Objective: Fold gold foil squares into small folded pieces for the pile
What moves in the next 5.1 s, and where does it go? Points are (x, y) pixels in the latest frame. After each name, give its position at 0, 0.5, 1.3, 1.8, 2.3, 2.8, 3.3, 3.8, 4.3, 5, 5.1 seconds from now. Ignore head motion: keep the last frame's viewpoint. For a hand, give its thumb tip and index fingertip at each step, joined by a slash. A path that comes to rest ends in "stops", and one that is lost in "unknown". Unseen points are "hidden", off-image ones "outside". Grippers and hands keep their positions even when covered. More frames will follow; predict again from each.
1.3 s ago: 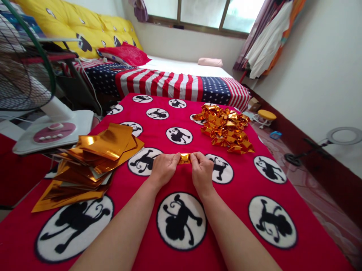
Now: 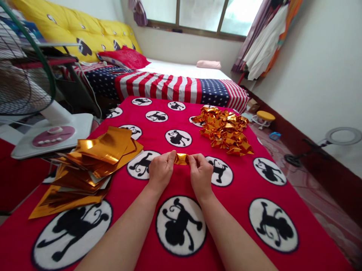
small folded gold foil piece: (181, 159) (183, 155) (233, 150) (220, 152) stops
gold foil sheet with white back: (116, 142) (116, 142) (116, 142) (116, 142) (119, 140) (127, 143) (161, 143) (171, 159) (180, 157) (186, 153) (186, 153)
left hand: (174, 152)/(173, 164) (174, 154)/(173, 152) (175, 154)/(176, 156) (162, 149)/(161, 143) (134, 149)/(118, 141) (134, 149)/(132, 148) (150, 141)/(150, 141) (162, 153)/(163, 148) (175, 162)/(175, 146) (182, 160)/(184, 156) (182, 160)/(183, 156)
right hand: (191, 156)/(188, 161) (194, 155)/(191, 154) (233, 152)/(233, 145) (178, 166)/(173, 164) (178, 166)/(173, 167) (178, 167)/(173, 167) (178, 161)/(178, 156) (189, 159)/(183, 150) (188, 159)/(185, 155) (188, 156)/(190, 150) (188, 156)/(189, 151)

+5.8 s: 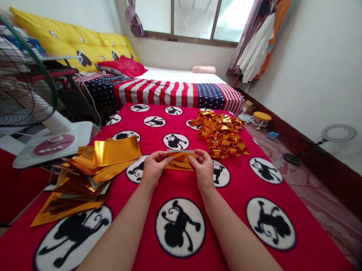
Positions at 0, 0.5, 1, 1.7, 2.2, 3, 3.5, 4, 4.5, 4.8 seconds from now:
gold foil sheet with white back: (180, 160) (180, 162) (180, 162) (180, 163) (179, 163) (178, 167) (176, 169) (176, 169) (181, 167) (184, 167)
left hand: (175, 158)/(170, 154) (174, 156)/(173, 153) (174, 157)/(174, 154) (175, 156)/(174, 154) (174, 155)/(174, 156) (170, 159)/(170, 160) (169, 162)/(167, 158) (175, 170)/(174, 164) (168, 167)/(172, 165) (169, 168)/(172, 166)
right hand: (190, 156)/(195, 152) (190, 156)/(191, 156) (190, 155)/(192, 158) (190, 156)/(192, 158) (190, 156)/(192, 158) (186, 159)/(188, 164) (185, 163)/(188, 166) (186, 163)/(189, 165) (154, 161)/(164, 146) (158, 167)/(168, 149)

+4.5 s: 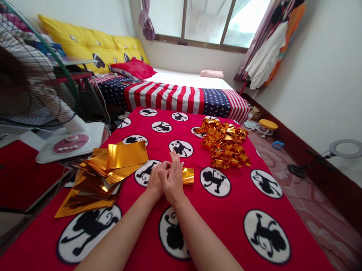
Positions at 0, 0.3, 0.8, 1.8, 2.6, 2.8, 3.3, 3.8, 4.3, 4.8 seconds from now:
gold foil sheet with white back: (184, 175) (188, 176) (178, 176) (178, 176) (178, 176) (178, 176) (180, 176) (178, 172) (191, 167) (176, 183)
left hand: (172, 173)/(176, 171) (173, 174)/(176, 172) (177, 174)/(178, 170) (175, 177)/(177, 164) (168, 180)/(174, 165) (167, 179)/(174, 165) (169, 179)/(174, 163) (163, 173)/(168, 161) (168, 173)/(170, 162) (172, 169)/(174, 164)
right hand: (161, 168)/(170, 154) (164, 174)/(173, 156) (175, 193)/(180, 171) (175, 192)/(180, 170) (192, 187)/(181, 171) (194, 188)/(182, 171) (194, 184)/(187, 170) (187, 182)/(183, 178) (202, 174)/(199, 172) (189, 179)/(187, 178)

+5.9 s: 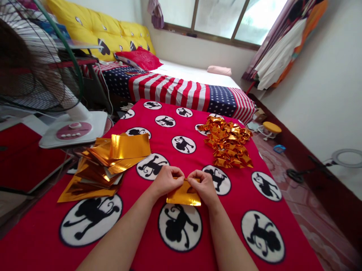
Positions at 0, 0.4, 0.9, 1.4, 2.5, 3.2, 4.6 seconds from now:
gold foil sheet with white back: (184, 193) (186, 190) (183, 182) (187, 168) (178, 159) (186, 164) (182, 162)
left hand: (182, 179)/(184, 182) (175, 174)/(175, 178) (173, 166)/(172, 170) (175, 169)/(176, 159) (168, 166)/(175, 161) (174, 167)/(184, 161) (174, 176)/(177, 177)
right hand: (187, 179)/(189, 182) (192, 177)/(193, 180) (195, 172)/(196, 175) (201, 168)/(202, 166) (192, 176)/(193, 165) (199, 175)/(194, 162) (190, 175)/(186, 178)

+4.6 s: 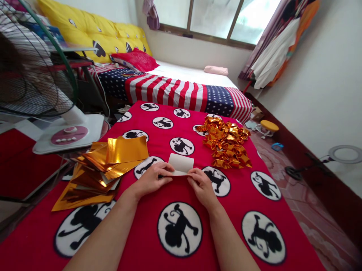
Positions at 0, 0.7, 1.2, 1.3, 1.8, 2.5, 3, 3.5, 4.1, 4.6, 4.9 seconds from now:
left hand: (172, 179)/(176, 180) (172, 174)/(171, 176) (172, 174)/(171, 175) (172, 175)/(173, 176) (172, 175)/(171, 176) (170, 172)/(167, 175) stops
right hand: (189, 177)/(185, 181) (189, 175)/(191, 180) (189, 178)/(190, 181) (188, 181)/(188, 183) (190, 177)/(193, 185) (190, 174)/(193, 182) stops

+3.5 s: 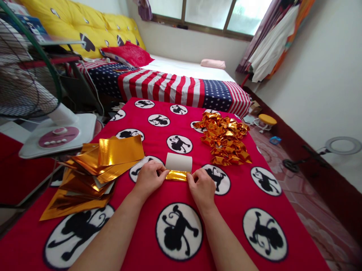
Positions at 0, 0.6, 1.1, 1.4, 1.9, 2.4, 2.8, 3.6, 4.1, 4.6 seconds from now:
gold foil sheet with white back: (178, 167) (179, 167) (179, 167) (179, 167) (179, 167) (180, 167) (180, 167) (180, 167) (179, 167) (181, 156)
left hand: (167, 170)/(165, 174) (167, 171)/(164, 175) (168, 171)/(165, 175) (168, 171)/(165, 175) (168, 171)/(165, 175) (170, 172)/(174, 176) (175, 177)/(174, 175) (171, 176)/(174, 175) (170, 176)/(171, 173) (176, 169)/(176, 163)
right hand: (191, 174)/(193, 181) (191, 173)/(192, 179) (191, 174)/(193, 180) (192, 174)/(193, 180) (191, 174)/(193, 179) (192, 174)/(191, 175) (192, 175)/(189, 168) (175, 196)/(187, 174) (185, 174)/(191, 166) (189, 166)/(196, 159)

